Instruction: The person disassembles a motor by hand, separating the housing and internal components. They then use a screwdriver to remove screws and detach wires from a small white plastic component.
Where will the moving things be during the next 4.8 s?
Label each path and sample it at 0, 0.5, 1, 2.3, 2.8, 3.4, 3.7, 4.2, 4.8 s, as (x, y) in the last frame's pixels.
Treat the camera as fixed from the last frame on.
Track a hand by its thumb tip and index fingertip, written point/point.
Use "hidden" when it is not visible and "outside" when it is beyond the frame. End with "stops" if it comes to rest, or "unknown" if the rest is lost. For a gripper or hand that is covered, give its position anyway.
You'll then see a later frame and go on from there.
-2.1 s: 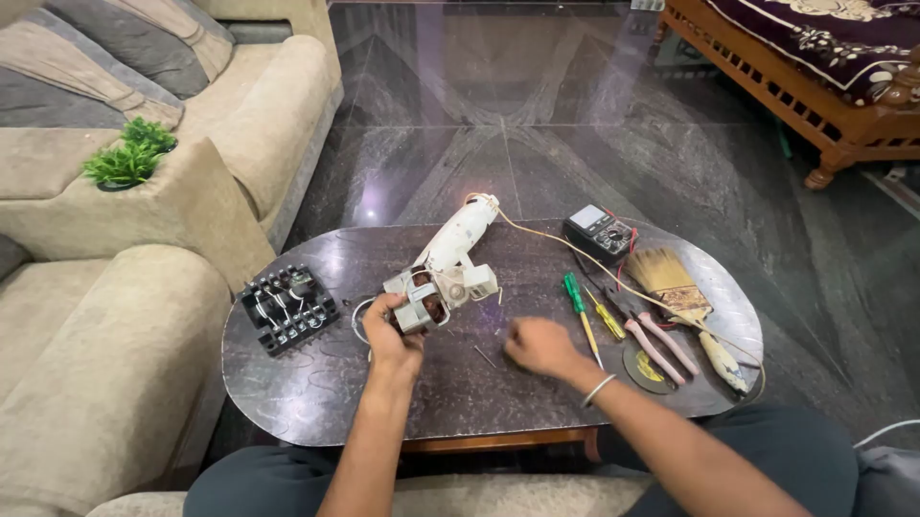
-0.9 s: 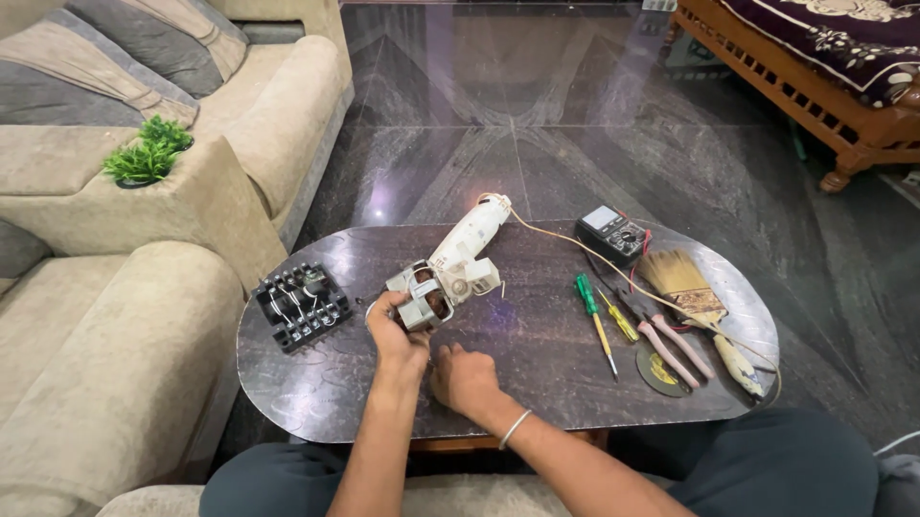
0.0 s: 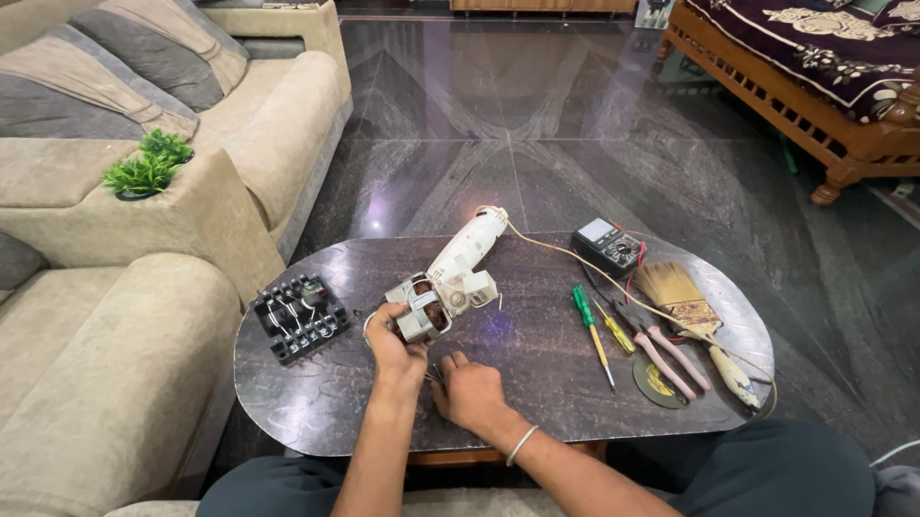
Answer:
copper-wound motor stator: (411, 312) (415, 314) (475, 326) (520, 363) (521, 359) (521, 355) (522, 358) (519, 359) (511, 358)
motor housing with white plastic gearbox: (460, 294) (463, 297) (522, 321) (564, 354) (563, 348) (569, 345) (575, 340) (578, 331) (610, 313)
left hand: (397, 304)/(409, 292) (396, 308)/(408, 294) (462, 322)/(476, 312) (520, 361)/(519, 345) (524, 367)/(520, 338) (528, 377)/(523, 329) (516, 378)/(525, 331) (501, 374)/(518, 331) (492, 374)/(508, 327)
right hand: (434, 385)/(450, 372) (442, 389)/(461, 374) (550, 347)/(559, 324) (569, 351)/(564, 335) (574, 355)/(571, 329) (583, 360)/(580, 325) (599, 348)/(590, 318) (605, 335)/(594, 313) (652, 317)/(626, 289)

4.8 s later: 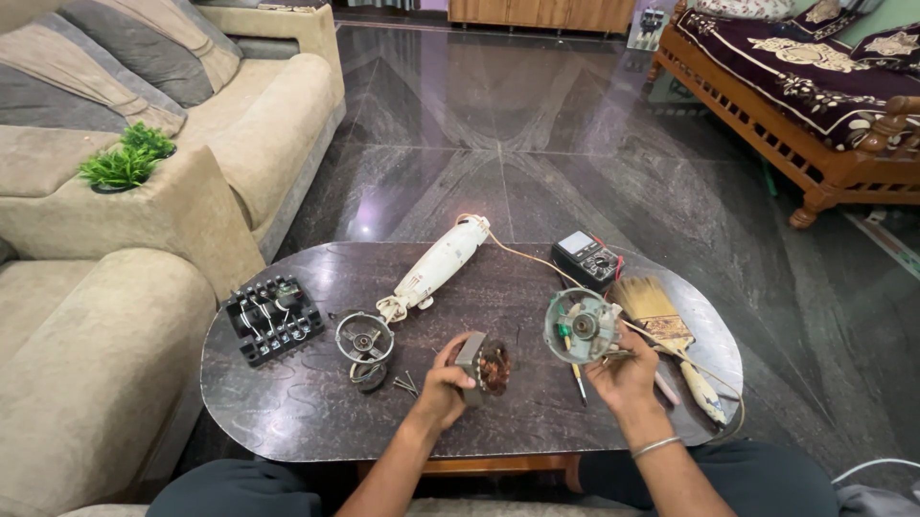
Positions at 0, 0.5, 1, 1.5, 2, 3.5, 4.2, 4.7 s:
copper-wound motor stator: (483, 368) (469, 343) (459, 343) (445, 344) (450, 336) (437, 333) stops
motor housing with white plastic gearbox: (582, 326) (590, 335) (536, 343) (534, 353) (535, 351) (542, 344) (540, 344) (525, 364)
left hand: (463, 383)/(482, 336) (479, 366)/(455, 319) (435, 369)/(452, 316) (415, 365)/(443, 320) (428, 354)/(441, 309) (451, 356)/(428, 311) (498, 355)/(475, 314) (510, 393)/(500, 359)
right hand: (622, 331)/(599, 302) (623, 335)/(595, 312) (540, 353)/(550, 319) (539, 357)/(542, 320) (549, 342)/(560, 316) (531, 374)/(558, 327) (530, 374)/(558, 325) (532, 401)/(541, 330)

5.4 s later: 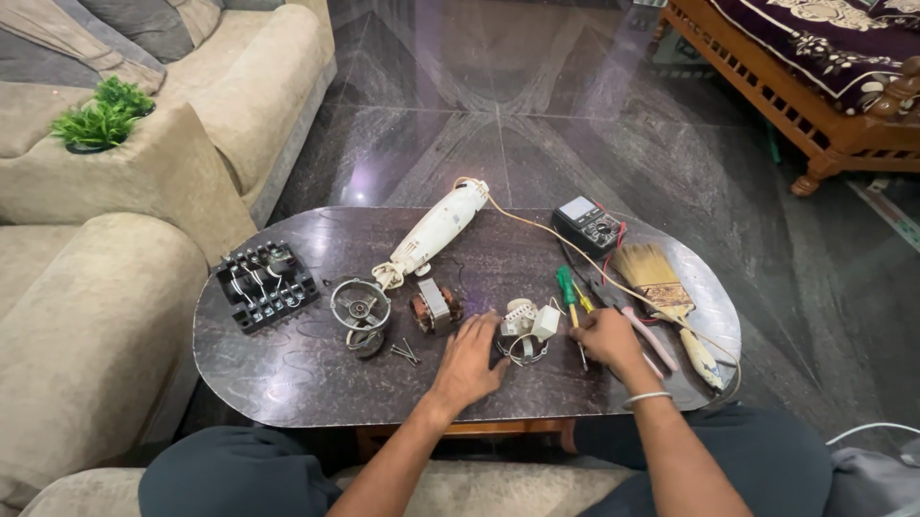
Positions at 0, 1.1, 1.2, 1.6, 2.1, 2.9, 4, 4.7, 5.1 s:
green-handled screwdriver: (572, 309) (603, 288) (607, 286) (583, 287) (574, 296) (545, 291) (605, 290) (565, 297) (566, 303)
left hand: (505, 364)/(496, 317) (541, 373)/(500, 310) (533, 368)/(508, 304) (534, 361)/(513, 315) (531, 354)/(511, 316) (523, 363)/(505, 311) (534, 370)/(505, 313) stops
right hand: (573, 334)/(585, 335) (573, 318)/(580, 302) (580, 314)/(587, 299) (584, 316)/(580, 308) (558, 320)/(553, 312) (516, 343)/(563, 306) (594, 294)/(593, 274) (575, 273)/(566, 304) (578, 281)/(569, 309)

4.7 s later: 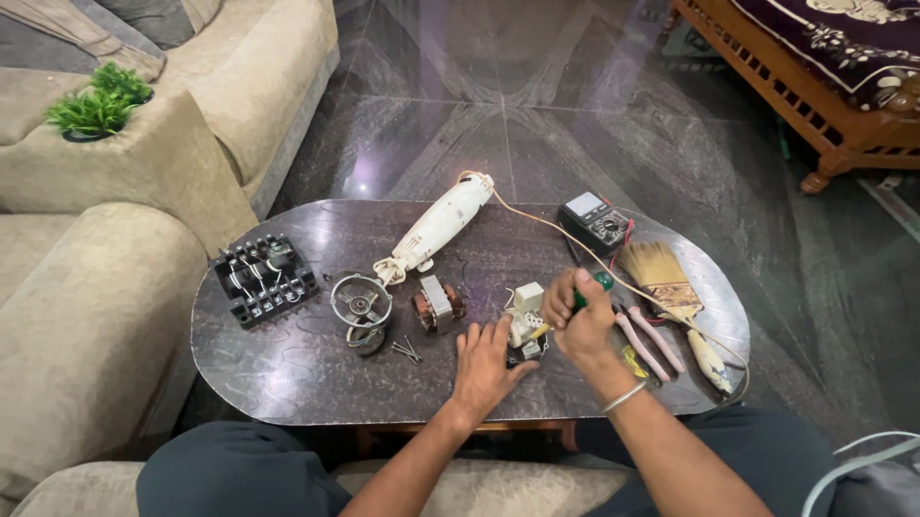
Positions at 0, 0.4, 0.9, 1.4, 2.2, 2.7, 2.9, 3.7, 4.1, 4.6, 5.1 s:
green-handled screwdriver: (578, 300) (581, 308) (592, 306) (591, 305) (546, 296) (547, 306) (552, 299) (550, 283) (546, 280) (555, 277) (547, 283)
left hand: (535, 367)/(507, 316) (535, 367)/(508, 316) (536, 365)/(507, 313) (538, 367)/(507, 315) (536, 366)/(509, 315) (537, 365)/(503, 317) (548, 331)/(526, 305) (549, 308)/(547, 296) (548, 311)/(538, 295) (544, 310)/(543, 300) (546, 314)/(546, 302)
right hand: (584, 273)/(573, 304) (587, 282)/(577, 310) (605, 284)/(588, 311) (602, 280)/(586, 312) (564, 233)/(554, 268) (562, 265)/(566, 260) (573, 262)/(554, 263) (562, 274)/(548, 243) (531, 296)/(545, 271) (552, 287)/(543, 254) (551, 292)/(546, 251)

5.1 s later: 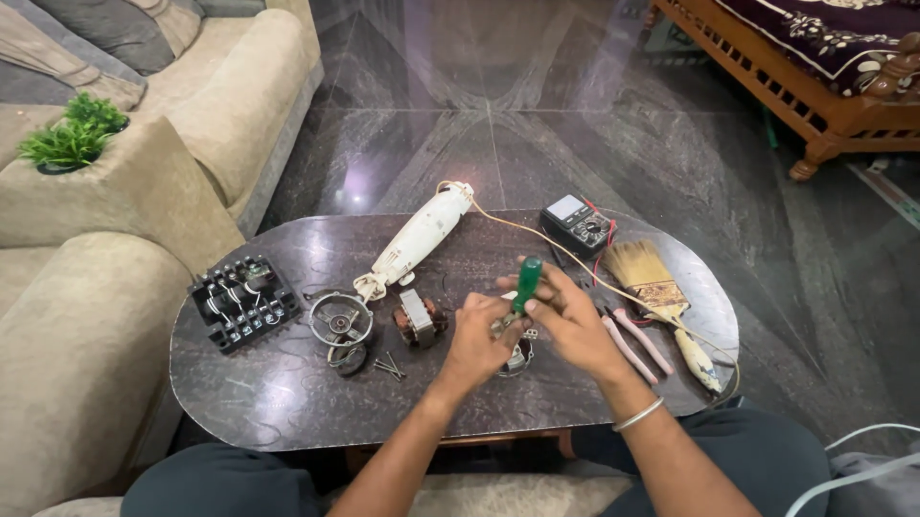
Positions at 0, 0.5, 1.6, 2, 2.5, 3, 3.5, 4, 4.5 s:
green-handled screwdriver: (523, 294) (517, 293) (538, 302) (544, 307) (557, 310) (626, 286) (644, 285) (607, 293) (589, 303)
left hand: (526, 326)/(525, 313) (523, 327)/(510, 316) (514, 366)/(499, 335) (508, 362)/(493, 334) (520, 367)/(513, 353) (567, 402)/(566, 395) (587, 360)/(585, 352) (530, 375)/(507, 347) (521, 353)/(533, 332)
right hand: (527, 304)/(521, 261) (515, 310)/(517, 288) (522, 308)/(523, 287) (525, 314)/(524, 294) (539, 317)/(539, 301) (604, 287)/(607, 271) (631, 284)/(628, 263) (594, 296)/(618, 248) (576, 306)/(594, 267)

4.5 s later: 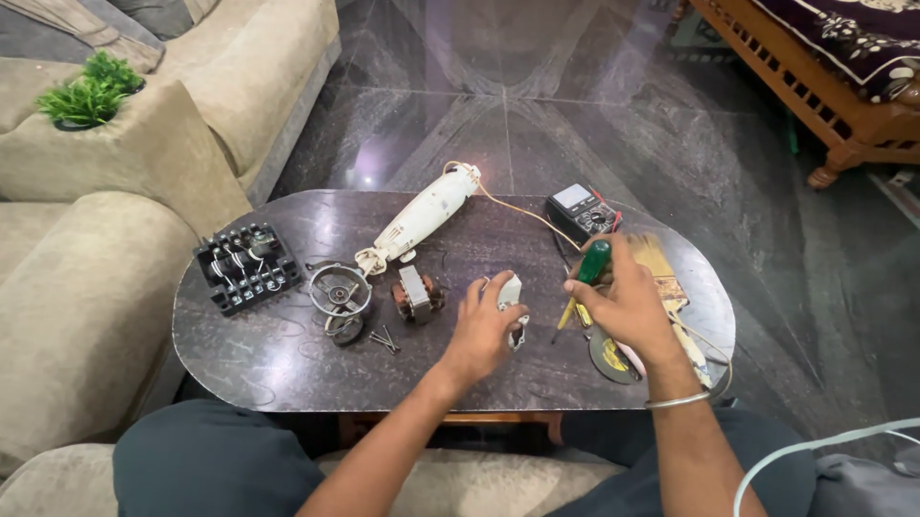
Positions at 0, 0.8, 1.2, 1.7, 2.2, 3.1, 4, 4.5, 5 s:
green-handled screwdriver: (582, 283) (555, 288) (556, 283) (546, 282) (545, 283) (523, 272) (519, 262) (521, 267) (523, 270)
left hand: (514, 331)/(527, 312) (514, 328)/(508, 294) (507, 332)/(508, 297) (498, 325)/(505, 294) (489, 330)/(504, 297) (498, 324)/(505, 297) (514, 316)/(506, 298) (515, 304)/(510, 291) (520, 311)/(506, 298)
right hand: (569, 286)/(589, 248) (542, 293)/(556, 260) (542, 286)/(559, 256) (536, 285)/(553, 259) (535, 285)/(551, 259) (518, 281)/(516, 251) (515, 249)/(531, 223) (530, 260)/(518, 231) (529, 268)/(530, 231)

